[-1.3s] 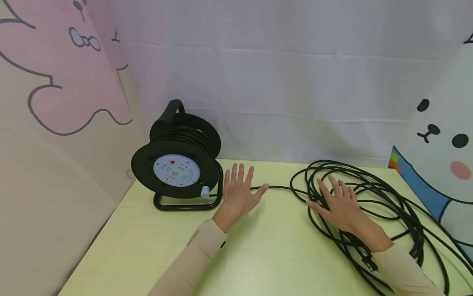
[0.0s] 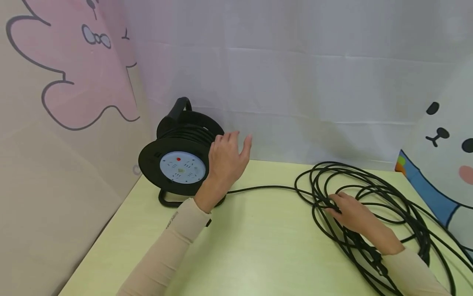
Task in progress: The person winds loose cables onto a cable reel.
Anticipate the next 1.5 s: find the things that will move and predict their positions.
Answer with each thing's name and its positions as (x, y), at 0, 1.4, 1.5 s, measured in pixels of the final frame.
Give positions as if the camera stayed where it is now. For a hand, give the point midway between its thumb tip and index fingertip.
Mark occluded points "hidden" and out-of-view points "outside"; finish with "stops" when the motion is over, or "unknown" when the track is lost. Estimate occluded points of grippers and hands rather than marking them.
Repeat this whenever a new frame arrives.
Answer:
left hand: (243, 136) (207, 106) (200, 103)
right hand: (327, 206) (335, 201) (335, 201)

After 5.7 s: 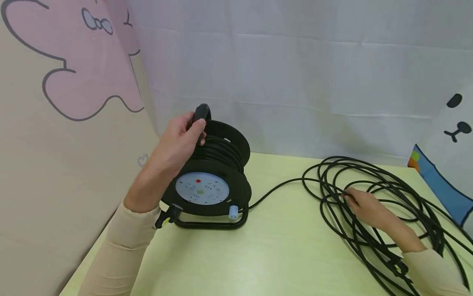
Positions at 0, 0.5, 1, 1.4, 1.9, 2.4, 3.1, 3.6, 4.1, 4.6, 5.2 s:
left hand: (203, 117) (199, 122) (191, 151) (208, 184) (219, 202) (229, 216) (235, 214) (219, 218) (210, 219) (197, 218) (182, 213)
right hand: (343, 199) (344, 201) (345, 196) (349, 196) (350, 197) (350, 198) (352, 200) (354, 201) (354, 203) (353, 208) (354, 208)

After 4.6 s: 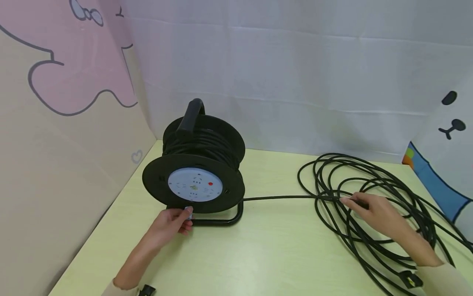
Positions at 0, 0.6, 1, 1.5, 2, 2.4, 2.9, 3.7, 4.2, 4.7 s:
left hand: (191, 216) (176, 210) (173, 209) (170, 207) (159, 198) (155, 192) (154, 182) (173, 169) (189, 168) (204, 170)
right hand: (348, 205) (348, 205) (352, 204) (346, 201) (339, 203) (342, 206) (345, 208) (339, 209) (328, 209) (319, 199)

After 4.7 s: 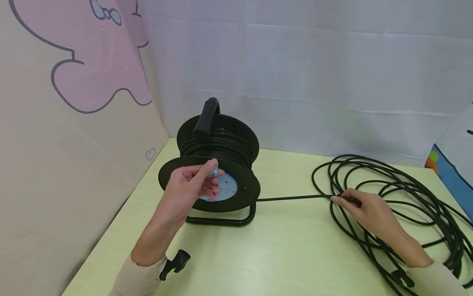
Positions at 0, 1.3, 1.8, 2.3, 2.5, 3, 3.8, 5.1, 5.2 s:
left hand: (218, 170) (241, 179) (257, 194) (242, 215) (234, 217) (224, 219) (214, 217) (175, 199) (173, 195)
right hand: (336, 202) (343, 204) (363, 205) (375, 196) (372, 192) (377, 191) (370, 196) (380, 203) (379, 204)

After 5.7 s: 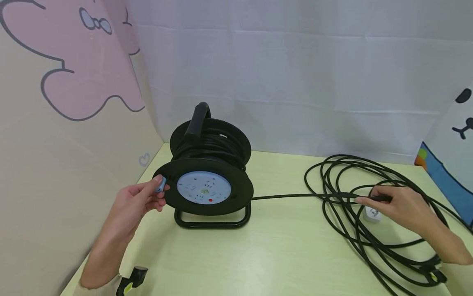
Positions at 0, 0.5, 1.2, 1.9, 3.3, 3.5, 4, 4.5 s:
left hand: (165, 185) (176, 175) (199, 172) (226, 178) (235, 217) (231, 219) (216, 222) (198, 219)
right hand: (366, 204) (360, 208) (341, 210) (337, 206) (360, 194) (364, 197) (392, 203) (380, 207)

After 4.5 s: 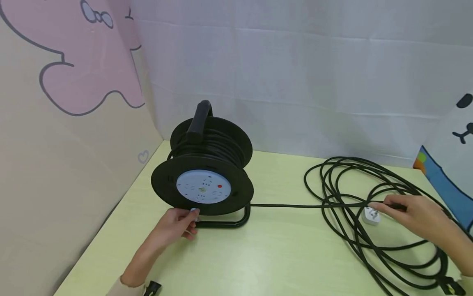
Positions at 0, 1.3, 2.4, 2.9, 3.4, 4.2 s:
left hand: (198, 218) (164, 193) (196, 171) (220, 175) (242, 187) (247, 214)
right hand: (380, 210) (332, 212) (296, 213) (285, 214) (286, 211) (325, 194)

